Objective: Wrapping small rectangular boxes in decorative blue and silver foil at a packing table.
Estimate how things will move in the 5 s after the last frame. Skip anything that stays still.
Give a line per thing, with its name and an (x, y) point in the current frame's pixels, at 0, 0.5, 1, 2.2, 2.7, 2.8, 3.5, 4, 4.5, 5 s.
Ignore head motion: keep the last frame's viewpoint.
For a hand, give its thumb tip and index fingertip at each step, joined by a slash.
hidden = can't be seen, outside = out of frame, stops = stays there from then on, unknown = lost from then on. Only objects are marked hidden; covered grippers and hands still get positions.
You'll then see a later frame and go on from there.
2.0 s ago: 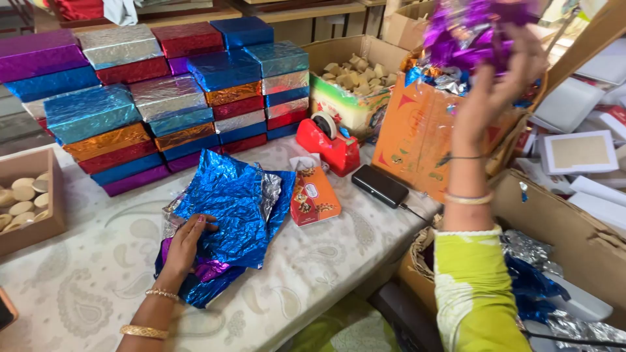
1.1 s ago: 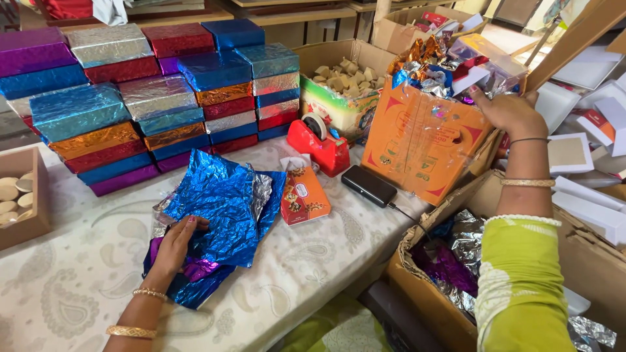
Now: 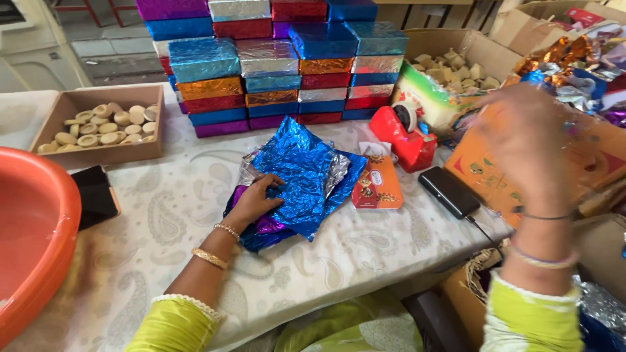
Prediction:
left hand: (283, 202)/(281, 183) (279, 209)/(287, 188) (276, 208)/(291, 182) (285, 189)/(288, 177) (287, 185)/(287, 183) (288, 183)/(287, 183) (277, 194)/(291, 185) (284, 188)/(285, 186) (288, 195)/(288, 184) (292, 197)/(285, 188)
right hand: (469, 124)/(483, 109) (328, 178)/(319, 174) (328, 167)/(318, 162) (300, 183)/(300, 166) (297, 193)/(294, 177) (297, 195)/(294, 178) (296, 199)/(293, 178) (292, 198)/(291, 176) (302, 189)/(297, 182) (296, 185)/(297, 178)

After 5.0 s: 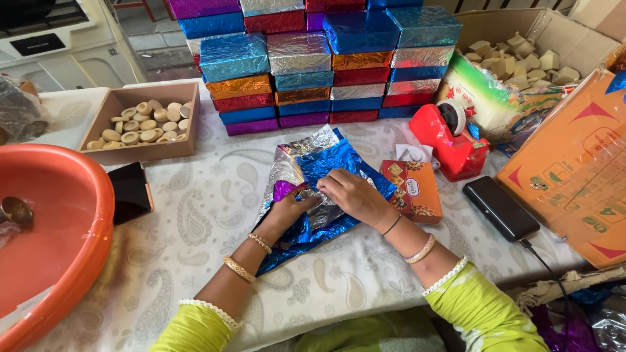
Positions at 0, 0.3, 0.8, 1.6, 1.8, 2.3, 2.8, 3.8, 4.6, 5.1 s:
left hand: (319, 201)/(312, 190) (320, 202)/(314, 186) (320, 203)/(314, 188) (321, 205)/(320, 195) (321, 204)/(318, 191) (327, 215)/(323, 202) (302, 201)/(315, 185) (314, 195)/(314, 191) (295, 199)/(307, 186) (312, 204)/(315, 200)
right hand: (321, 192)/(322, 185) (319, 190)/(322, 186) (326, 195)/(317, 190) (327, 196)/(321, 192) (325, 195)/(322, 192) (333, 176)/(334, 170) (327, 205)/(323, 180) (324, 205)/(320, 187) (321, 202)/(318, 191) (324, 196)/(321, 189)

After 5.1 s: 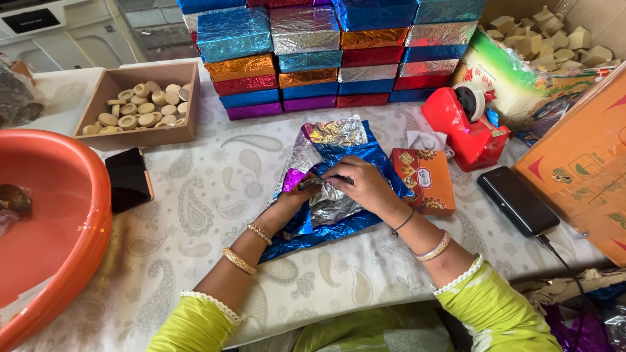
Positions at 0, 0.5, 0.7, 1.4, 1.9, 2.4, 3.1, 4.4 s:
left hand: (317, 191)/(320, 186) (319, 191)/(319, 189) (323, 192)/(322, 185) (325, 192)/(323, 189) (317, 184)/(317, 180) (313, 188)/(317, 180) (316, 190)/(311, 186) (307, 182)/(318, 169)
right hand: (329, 183)/(326, 176) (327, 182)/(327, 177) (327, 178)/(329, 174) (328, 178)/(331, 179) (320, 192)/(330, 181) (327, 185)/(334, 177) (341, 169)/(341, 170) (328, 198)/(329, 179)

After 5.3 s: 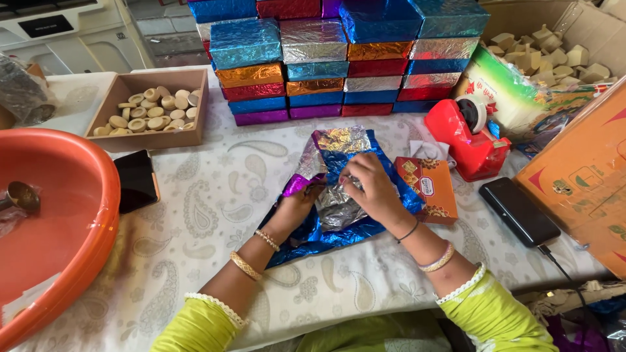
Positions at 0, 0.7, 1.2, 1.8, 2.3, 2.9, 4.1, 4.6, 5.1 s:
left hand: (322, 190)/(324, 182) (323, 195)/(323, 188) (326, 199)/(330, 191) (330, 209)/(331, 200) (328, 204)/(329, 195) (332, 206)/(330, 198) (319, 193)/(312, 184) (316, 185)/(318, 184) (321, 190)/(321, 186)

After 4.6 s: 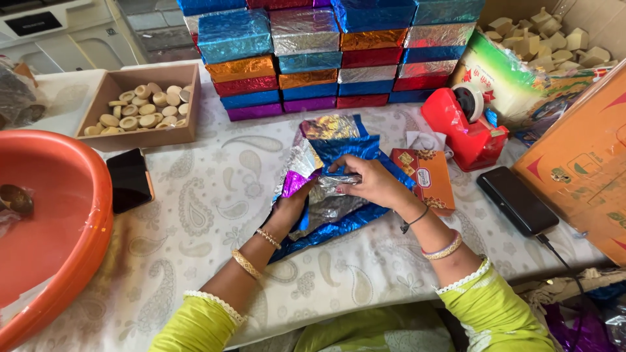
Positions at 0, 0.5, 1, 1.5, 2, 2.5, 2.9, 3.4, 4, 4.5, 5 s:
blue and silver foil wrapping with purple patch: (331, 186) (333, 187) (332, 186) (334, 185) (335, 188) (335, 182) (333, 181) (334, 185) (329, 191) (321, 180) (317, 184)
left hand: (313, 180)/(315, 179) (317, 184)/(318, 181) (333, 200)/(330, 188) (329, 197)/(326, 188) (339, 215)/(337, 204) (320, 198)/(329, 187) (310, 193)/(329, 182) (314, 195)/(323, 179) (317, 187)/(318, 179) (292, 188)/(296, 186) (282, 196)/(291, 189)
right hand: (336, 190)/(331, 171) (334, 189)/(338, 181) (334, 176)/(342, 176) (331, 186)/(333, 180) (341, 165)/(343, 166) (342, 196)/(339, 180) (336, 197)/(335, 186) (334, 199)/(334, 190) (339, 178)/(340, 175) (353, 172)/(360, 167) (372, 157)/(367, 151)

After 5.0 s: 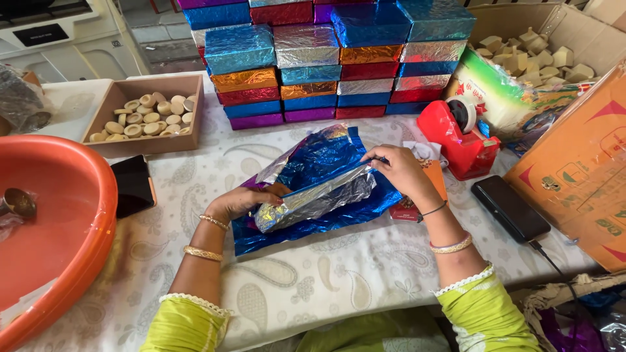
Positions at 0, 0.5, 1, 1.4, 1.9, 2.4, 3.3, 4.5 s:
blue and silver foil wrapping with purple patch: (315, 192) (314, 212) (311, 215) (313, 215) (314, 214) (319, 215) (318, 217) (326, 216)
left hand: (281, 203)/(290, 197) (325, 200)/(318, 198) (323, 189)/(322, 186) (325, 191)/(325, 184) (322, 190)/(324, 187) (325, 194)/(322, 181) (324, 191)/(327, 197) (311, 192)/(315, 181)
right hand: (369, 166)/(364, 160) (344, 177)/(346, 162) (336, 185)/(339, 163) (333, 190)/(337, 170) (334, 188)/(334, 173) (346, 175)/(352, 166) (371, 157)/(360, 163) (316, 218)/(316, 204)

